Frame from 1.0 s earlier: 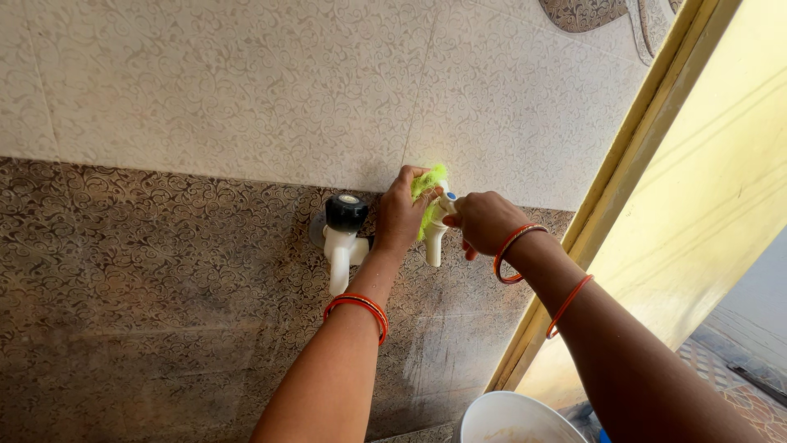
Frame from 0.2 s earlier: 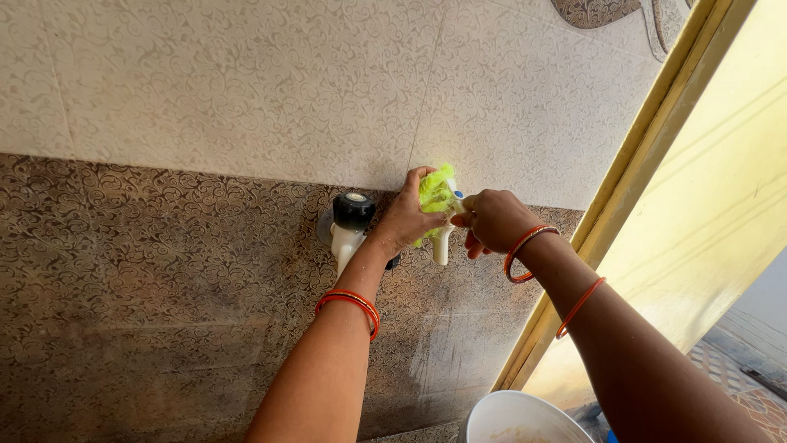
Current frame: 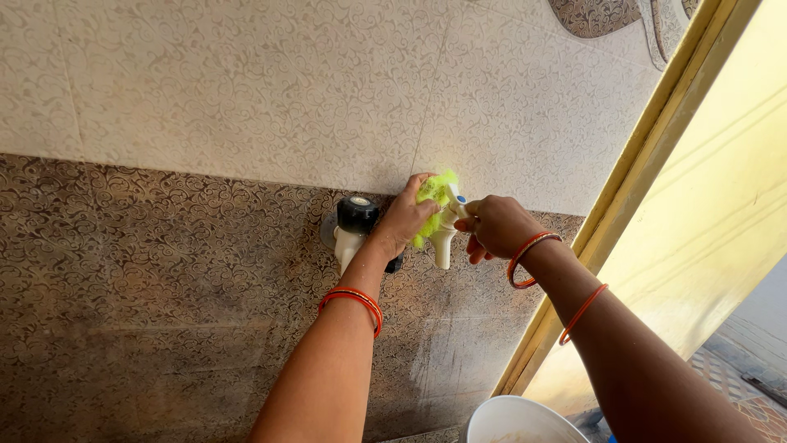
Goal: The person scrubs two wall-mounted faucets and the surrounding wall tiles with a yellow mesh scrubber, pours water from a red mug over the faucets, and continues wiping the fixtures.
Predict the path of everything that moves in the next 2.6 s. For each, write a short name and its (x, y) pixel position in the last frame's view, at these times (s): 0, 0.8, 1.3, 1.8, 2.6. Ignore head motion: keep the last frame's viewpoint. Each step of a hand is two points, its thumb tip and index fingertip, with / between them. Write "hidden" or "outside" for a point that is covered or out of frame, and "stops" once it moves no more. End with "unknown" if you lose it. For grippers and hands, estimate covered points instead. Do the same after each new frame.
left hand: (437, 205)/(435, 178) (453, 219)/(422, 183) (451, 227)/(432, 189) (449, 211)/(432, 185) (440, 219)/(425, 184)

